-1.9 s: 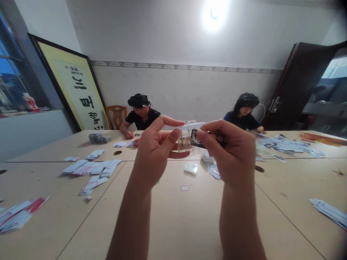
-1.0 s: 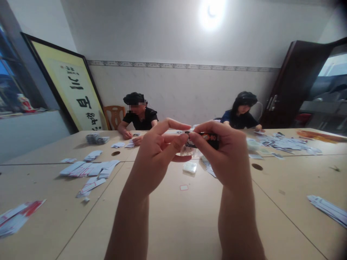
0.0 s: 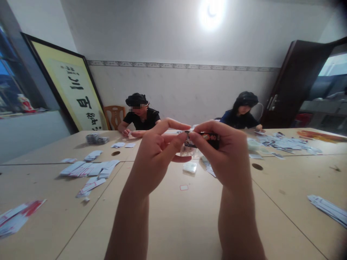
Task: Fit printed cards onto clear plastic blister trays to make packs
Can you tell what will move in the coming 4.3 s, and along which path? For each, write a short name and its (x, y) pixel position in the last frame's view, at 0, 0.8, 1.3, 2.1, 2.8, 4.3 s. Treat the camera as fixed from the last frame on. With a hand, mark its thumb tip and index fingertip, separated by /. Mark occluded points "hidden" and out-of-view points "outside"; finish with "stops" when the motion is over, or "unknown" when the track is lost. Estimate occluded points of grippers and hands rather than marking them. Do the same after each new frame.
clear plastic blister tray: (184, 144) (186, 144) (186, 140) (187, 140) (189, 141) (180, 136)
black printed label: (203, 140) (201, 139) (196, 135) (188, 131) (190, 133) (179, 129)
left hand: (195, 135)/(189, 133) (194, 135)/(189, 134) (190, 132)/(187, 133) (180, 127)/(179, 128) (184, 128)/(179, 130) (175, 136)/(171, 125)
right hand: (192, 135)/(193, 142) (192, 135)/(192, 140) (188, 131)/(194, 137) (198, 124)/(203, 133) (201, 124)/(205, 133) (187, 133)/(185, 123)

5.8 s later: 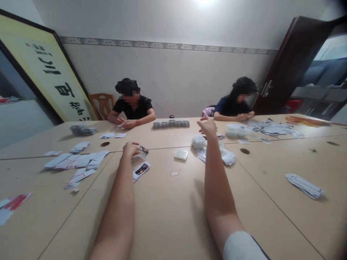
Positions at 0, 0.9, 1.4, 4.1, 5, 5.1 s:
clear plastic blister tray: (198, 141) (198, 141) (197, 142) (65, 102) (152, 120) (149, 120)
black printed label: (142, 170) (142, 170) (142, 170) (142, 154) (175, 125) (175, 126)
white label backing paper: (141, 171) (141, 171) (141, 171) (141, 156) (175, 128) (175, 129)
right hand: (197, 120)/(199, 120) (195, 135)/(199, 133) (195, 135)/(199, 134) (142, 150)/(146, 150) (173, 120)/(173, 115) (173, 121)/(176, 113)

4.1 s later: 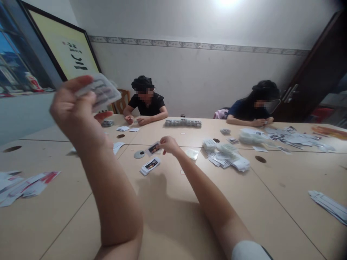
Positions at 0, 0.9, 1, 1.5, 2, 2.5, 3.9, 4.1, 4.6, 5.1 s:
clear plastic blister tray: (100, 92) (173, 115) (171, 116) (159, 134) (185, 144) (184, 147) (183, 149) (178, 148) (175, 149) (173, 147)
black printed label: (155, 148) (196, 121) (195, 122) (210, 115) (204, 125) (203, 126) (204, 118) (202, 114) (202, 112) (198, 111)
white label backing paper: (154, 149) (196, 124) (196, 124) (209, 117) (204, 127) (203, 129) (205, 118) (203, 115) (204, 115) (202, 113)
left hand: (96, 102)/(87, 77) (176, 112)/(169, 107) (172, 104)/(165, 108) (176, 107)/(163, 123) (196, 120)/(195, 115) (201, 125)/(196, 119) (196, 124)/(193, 126) (192, 122)/(189, 123) (187, 122)/(185, 122) (183, 120)/(181, 121)
right hand: (155, 144)/(158, 144) (192, 117)/(192, 113) (192, 118)/(196, 111) (209, 111)/(219, 102) (202, 119)/(210, 117) (202, 120)/(206, 116) (212, 110)/(210, 110) (207, 116)/(209, 109) (208, 117)/(208, 111) (204, 116)/(206, 113)

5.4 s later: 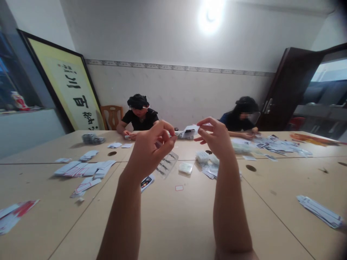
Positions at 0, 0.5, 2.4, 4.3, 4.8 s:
white label backing paper: (191, 130) (192, 126) (279, 116) (235, 172) (229, 171)
right hand: (197, 129)/(198, 128) (202, 121)/(201, 125) (272, 119)/(313, 105) (237, 162)/(241, 160) (231, 162)/(236, 156)

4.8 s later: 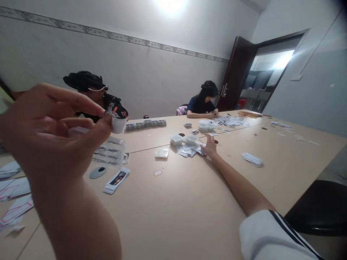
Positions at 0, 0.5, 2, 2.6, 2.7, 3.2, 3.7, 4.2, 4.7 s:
clear plastic blister tray: hidden (105, 152) (105, 147) (95, 151) (97, 150) (98, 149) (96, 147) (84, 149) (87, 149)
black printed label: hidden (112, 117) (111, 113) (102, 112) (104, 113) (104, 111) (101, 112) (90, 109) (91, 110)

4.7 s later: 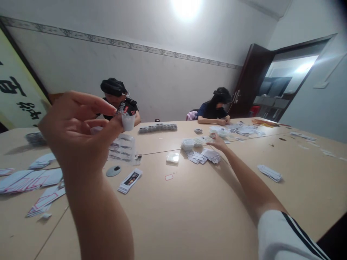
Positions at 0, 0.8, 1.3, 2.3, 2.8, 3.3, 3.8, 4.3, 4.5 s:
clear plastic blister tray: (121, 149) (155, 147) (164, 149) (158, 145) (173, 132) (179, 126) stops
black printed label: (127, 114) (162, 121) (171, 125) (190, 109) (194, 95) (207, 95) (198, 99) stops
left hand: (129, 117)/(113, 109) (161, 123)/(159, 114) (167, 127)/(169, 116) (159, 123)/(158, 115) (167, 117)/(161, 113) (189, 135)/(180, 127) (188, 126)/(186, 127) (178, 130)/(178, 140) (177, 127)/(177, 135)
right hand: (207, 140)/(207, 136) (178, 114)/(179, 109) (171, 125)/(173, 121) (187, 113)/(189, 107) (177, 125)/(195, 93) (191, 113)/(205, 94) (185, 115)/(199, 95) (178, 119)/(199, 97) (179, 119)/(200, 97)

